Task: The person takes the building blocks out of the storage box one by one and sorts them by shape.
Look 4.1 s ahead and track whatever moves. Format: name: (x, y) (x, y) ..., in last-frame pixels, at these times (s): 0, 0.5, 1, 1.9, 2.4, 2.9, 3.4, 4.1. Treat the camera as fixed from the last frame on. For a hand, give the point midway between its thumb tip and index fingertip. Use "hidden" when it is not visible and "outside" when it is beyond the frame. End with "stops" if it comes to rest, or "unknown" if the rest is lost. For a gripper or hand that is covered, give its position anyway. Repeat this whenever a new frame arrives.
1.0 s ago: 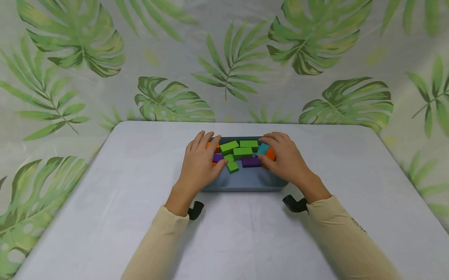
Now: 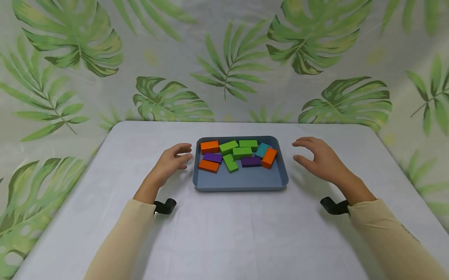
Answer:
right hand: (295, 152) (302, 151) (299, 151) (278, 150) (270, 151) (266, 154) (262, 158) (268, 158)

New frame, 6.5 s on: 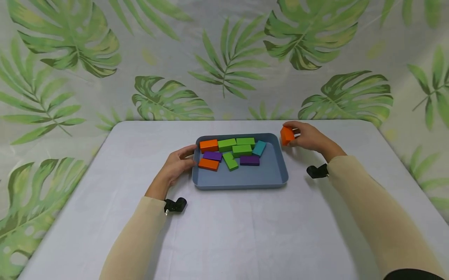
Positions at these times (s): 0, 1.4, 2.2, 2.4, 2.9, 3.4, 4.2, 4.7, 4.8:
right hand: (288, 135) (286, 139) (283, 128) (279, 125) (263, 128) (241, 133) (217, 140) (212, 145) (212, 145)

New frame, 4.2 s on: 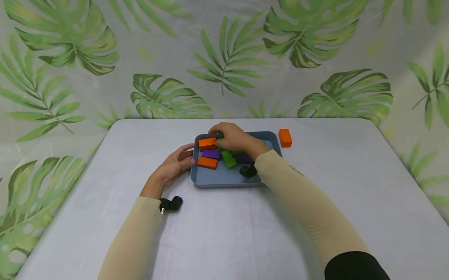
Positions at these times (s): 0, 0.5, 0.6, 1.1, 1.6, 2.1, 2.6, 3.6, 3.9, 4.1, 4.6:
orange block: (208, 144) (207, 144) (206, 144) (206, 151) (207, 152) (209, 150) (216, 142) (238, 136) (253, 134) (262, 130) (294, 124)
right hand: (215, 139) (211, 143) (211, 144) (209, 150) (210, 152) (210, 150) (216, 142) (239, 136) (252, 132) (263, 129) (294, 124)

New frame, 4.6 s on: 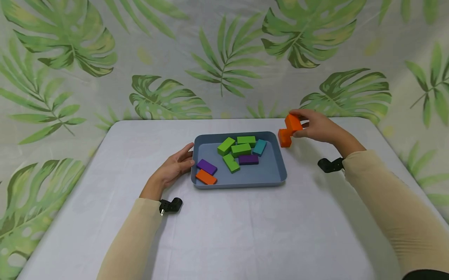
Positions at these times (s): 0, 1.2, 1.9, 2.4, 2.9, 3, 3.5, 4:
orange block: (293, 124) (298, 134) (295, 136) stops
right hand: (293, 124) (298, 133) (295, 136) (292, 136) (291, 136) (290, 136) (291, 136) (283, 120)

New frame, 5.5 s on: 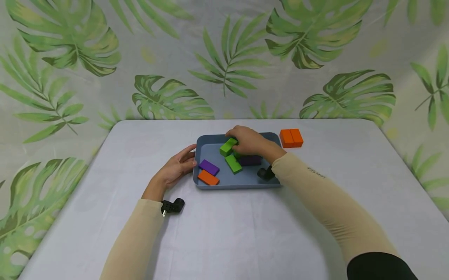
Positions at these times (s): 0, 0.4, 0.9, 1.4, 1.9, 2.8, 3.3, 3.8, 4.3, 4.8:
green block: (228, 146) (227, 147) (223, 148) (223, 150) (220, 151) (220, 144) (231, 137) (250, 129) (280, 122) (304, 120)
right hand: (232, 143) (229, 146) (221, 148) (223, 148) (221, 150) (219, 144) (230, 137) (250, 128) (279, 122) (301, 120)

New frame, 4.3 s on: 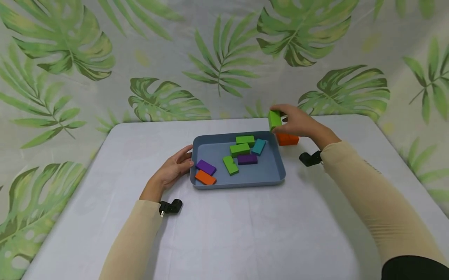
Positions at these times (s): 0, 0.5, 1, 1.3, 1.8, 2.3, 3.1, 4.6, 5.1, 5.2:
green block: (275, 121) (298, 117) (310, 123) (308, 127) (303, 133) stops
right hand: (274, 120) (296, 118) (308, 124) (306, 128) (302, 132) (301, 133) (299, 134) (243, 143) (236, 150) (236, 151)

